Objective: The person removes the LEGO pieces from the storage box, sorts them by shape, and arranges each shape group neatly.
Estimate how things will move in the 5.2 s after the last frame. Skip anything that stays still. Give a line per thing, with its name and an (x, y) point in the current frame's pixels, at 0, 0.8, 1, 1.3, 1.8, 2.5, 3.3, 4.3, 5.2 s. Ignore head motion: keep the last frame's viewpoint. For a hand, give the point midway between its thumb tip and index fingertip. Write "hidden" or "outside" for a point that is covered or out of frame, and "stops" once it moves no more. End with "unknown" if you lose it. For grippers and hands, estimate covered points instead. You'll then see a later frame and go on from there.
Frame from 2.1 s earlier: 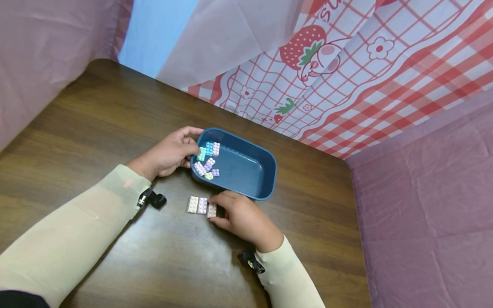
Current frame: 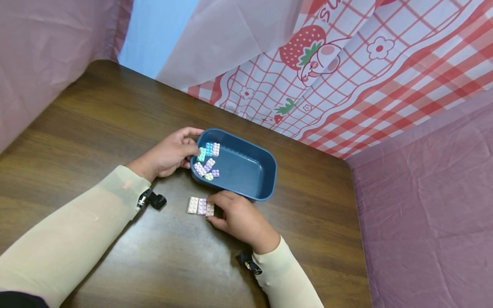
right hand: (212, 210) (214, 211) (215, 211) (218, 209) (228, 197) (235, 177) (232, 166) (228, 161) (220, 173)

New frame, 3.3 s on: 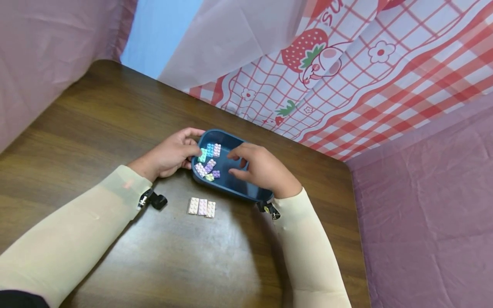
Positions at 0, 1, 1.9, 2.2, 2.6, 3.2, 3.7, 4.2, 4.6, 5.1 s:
purple square LEGO brick: (216, 174) (216, 174) (216, 174) (216, 174) (217, 174) (219, 173) (223, 168) (225, 168) (225, 173) (217, 189)
right hand: (233, 167) (229, 162) (221, 174) (220, 174) (222, 173) (224, 173) (229, 170) (230, 171) (231, 178) (223, 193)

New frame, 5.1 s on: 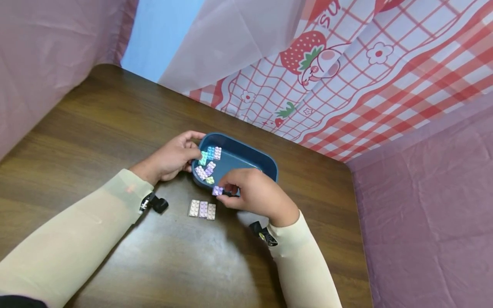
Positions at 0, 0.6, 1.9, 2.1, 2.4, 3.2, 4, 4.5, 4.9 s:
purple square LEGO brick: (217, 191) (201, 215) (191, 225) stops
right hand: (224, 195) (207, 217) (198, 226) (198, 226) (197, 226) (201, 223) (217, 207) (234, 180) (236, 163)

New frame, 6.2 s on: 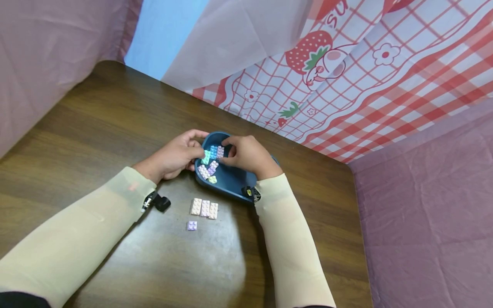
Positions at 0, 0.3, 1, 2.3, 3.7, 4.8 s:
pink rectangular LEGO brick: (220, 151) (221, 152) (220, 154) (230, 153) (233, 184) (228, 212)
right hand: (226, 152) (225, 154) (225, 155) (235, 155) (238, 189) (233, 212)

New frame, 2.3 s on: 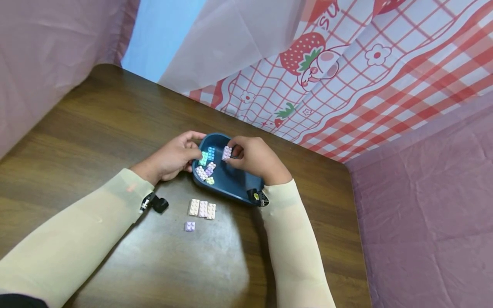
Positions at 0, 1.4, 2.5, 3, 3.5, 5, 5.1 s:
pink rectangular LEGO brick: (227, 153) (230, 184) (225, 211) (223, 213) stops
right hand: (232, 155) (235, 188) (230, 211) (228, 213) (226, 212) (233, 205) (235, 203)

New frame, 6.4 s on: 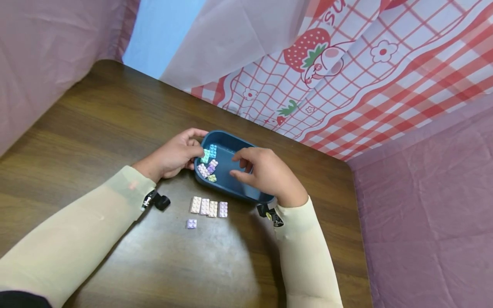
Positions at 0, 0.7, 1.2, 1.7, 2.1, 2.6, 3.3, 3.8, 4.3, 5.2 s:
pink square LEGO brick: (213, 163) (213, 163) (213, 163) (213, 163) (214, 164) (217, 164) (224, 160) (228, 170) (223, 195) (208, 220)
right hand: (237, 170) (230, 161) (225, 157) (219, 164) (218, 165) (221, 165) (230, 162) (233, 174) (228, 198) (212, 221)

